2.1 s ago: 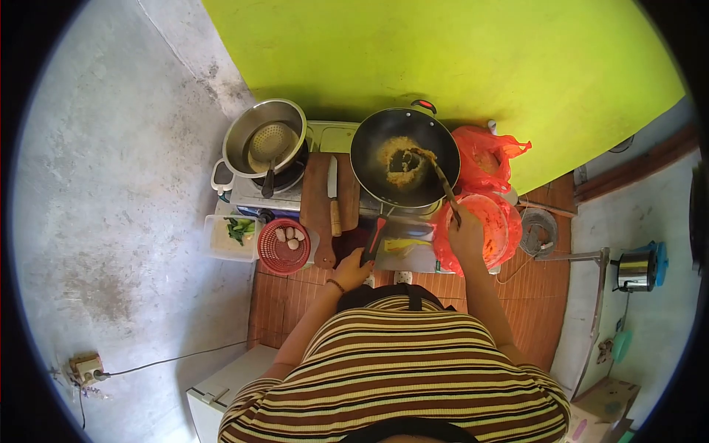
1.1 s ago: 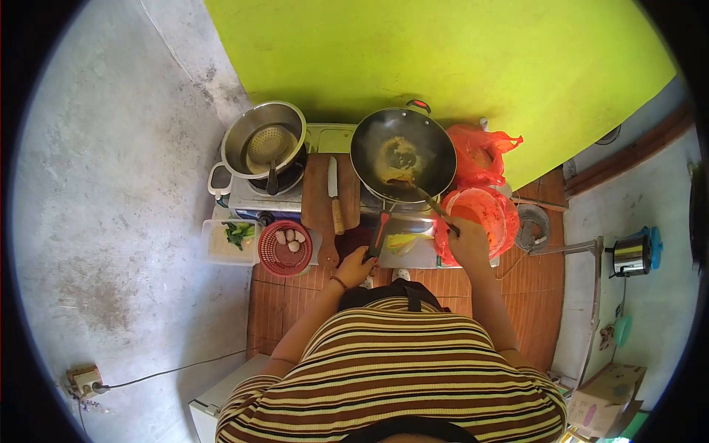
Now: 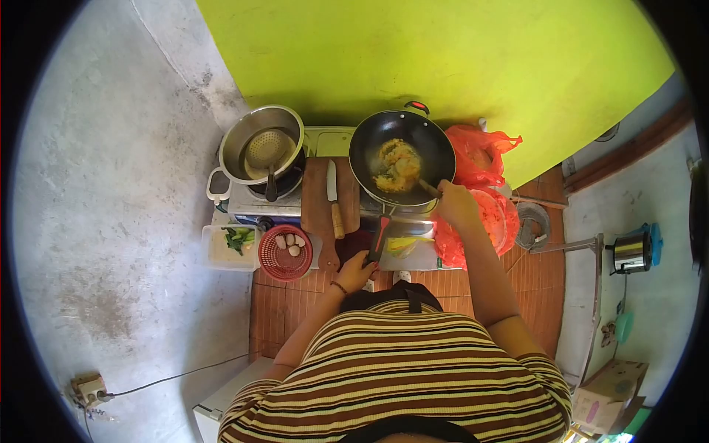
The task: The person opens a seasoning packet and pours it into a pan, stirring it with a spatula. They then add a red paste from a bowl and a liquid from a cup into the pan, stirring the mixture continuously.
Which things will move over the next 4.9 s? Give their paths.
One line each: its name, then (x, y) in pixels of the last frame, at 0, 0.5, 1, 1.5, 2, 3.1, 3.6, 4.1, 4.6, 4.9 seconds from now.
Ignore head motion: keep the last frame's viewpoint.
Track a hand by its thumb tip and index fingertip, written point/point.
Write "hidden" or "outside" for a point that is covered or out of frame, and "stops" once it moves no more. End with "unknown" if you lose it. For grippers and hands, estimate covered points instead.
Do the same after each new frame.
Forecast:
wooden spatula: (427, 186) (420, 179) (424, 183) (422, 163) (411, 175) (427, 185) (421, 189) (424, 174) (427, 150) (444, 145)
left hand: (374, 264)/(375, 258) (376, 263)/(376, 257) (375, 263)/(374, 257) (375, 263)/(375, 257) (375, 263)/(375, 257) (373, 264)/(374, 257) (374, 264)/(374, 258) (380, 254)/(374, 248) stops
right hand: (442, 198)/(441, 192) (438, 189)/(435, 185) (443, 187)/(440, 184) (439, 171)/(438, 169) (432, 180)/(429, 177) (448, 202)/(444, 196) (448, 194)/(446, 189) (441, 185)/(440, 181) (446, 161)/(443, 157) (464, 150)/(462, 144)

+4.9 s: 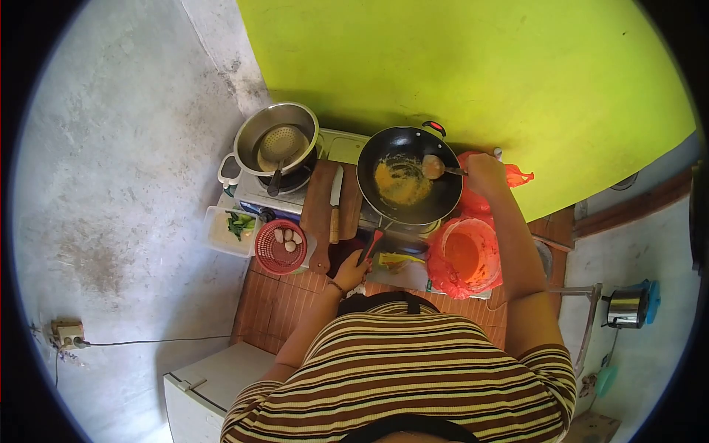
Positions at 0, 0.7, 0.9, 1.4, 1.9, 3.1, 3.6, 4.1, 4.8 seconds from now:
wooden spatula: (450, 169) (428, 202) (418, 187) (422, 202) (419, 170) (421, 198) (435, 208) (437, 225) (437, 228)
left hand: (370, 260)/(370, 257) (368, 262)/(370, 255) (370, 262)/(371, 256) (370, 261)/(370, 257) (370, 262)/(370, 259) (374, 250)/(373, 249) (376, 247)/(372, 256) (372, 244)/(370, 253) (372, 244)/(370, 253)
right hand: (469, 178)/(468, 172) (451, 204)/(449, 200) (440, 203)/(439, 199) (449, 218)/(450, 217) (441, 196)/(439, 185) (429, 237)/(430, 217) (440, 241)/(442, 225) (459, 260)/(455, 246) (460, 261)/(455, 245)

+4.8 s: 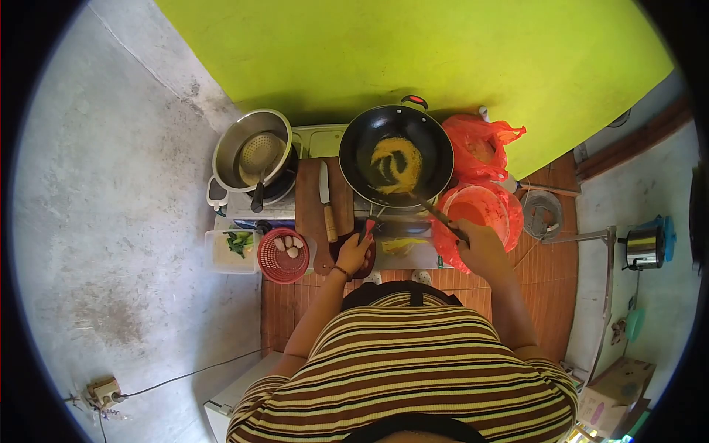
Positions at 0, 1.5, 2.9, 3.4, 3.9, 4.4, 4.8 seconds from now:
wooden spatula: (432, 208) (408, 189) (430, 184) (419, 173) (417, 180) (418, 176) (417, 182)
right hand: (462, 238)/(454, 223) (435, 197)/(429, 195) (464, 182)/(459, 180) (443, 196)/(438, 192) (439, 187)/(437, 184) (441, 183)/(438, 181) (446, 194)/(443, 191)

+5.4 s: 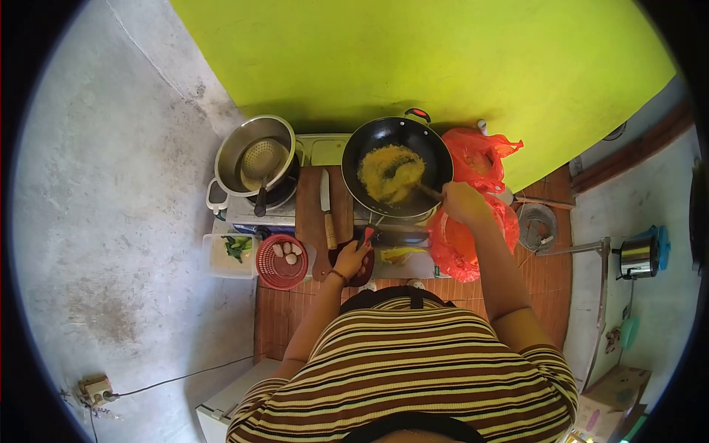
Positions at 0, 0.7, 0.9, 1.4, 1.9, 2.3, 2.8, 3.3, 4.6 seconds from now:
wooden spatula: (425, 188) (406, 153) (417, 139) (413, 198) (419, 191) (419, 199) (416, 205) (417, 196) (430, 195)
right hand: (445, 201)/(444, 198) (437, 161)/(431, 156) (442, 151)/(439, 147) (450, 227)/(441, 216) (442, 232)/(438, 213) (451, 233)/(443, 220) (438, 230)/(432, 217) (445, 223)/(437, 210) (454, 232)/(450, 218)

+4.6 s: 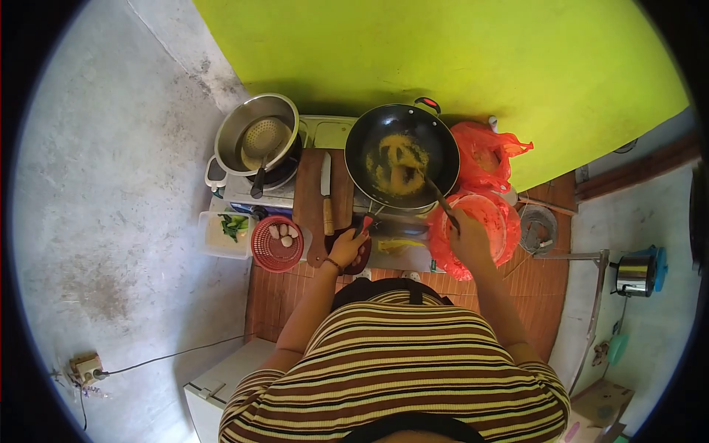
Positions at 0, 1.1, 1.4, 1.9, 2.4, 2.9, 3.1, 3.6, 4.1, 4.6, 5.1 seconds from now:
wooden spatula: (434, 189) (420, 165) (419, 162) (420, 177) (436, 181) (417, 182) (422, 192) (433, 176) (422, 173) (446, 174) (439, 177)
right hand: (455, 229)/(452, 215) (448, 186)/(446, 179) (450, 183)/(447, 172) (459, 198)/(453, 190) (474, 197)/(468, 190) (444, 206)/(439, 196) (441, 214)/(439, 207) (445, 201)/(443, 195) (437, 191)/(436, 187) (466, 157)/(466, 156) (458, 163)/(454, 165)

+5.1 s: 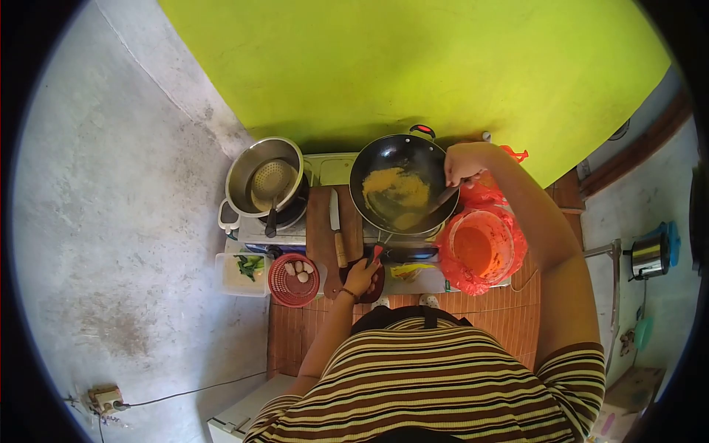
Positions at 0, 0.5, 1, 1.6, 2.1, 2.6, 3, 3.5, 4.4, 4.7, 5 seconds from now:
wooden spatula: (439, 199) (439, 193) (420, 185) (434, 210) (449, 186) (437, 159) (411, 174) (434, 190) (433, 198) (439, 195) (442, 204)
right hand: (455, 183)/(452, 186) (449, 183)/(443, 189) (437, 196)/(436, 193) (452, 218)/(449, 212) (464, 194)/(466, 188) (460, 163)/(455, 158) (447, 165)/(440, 162) (455, 180)/(452, 182) (453, 211)/(452, 208) (467, 210)/(466, 203) (463, 233)/(464, 222)

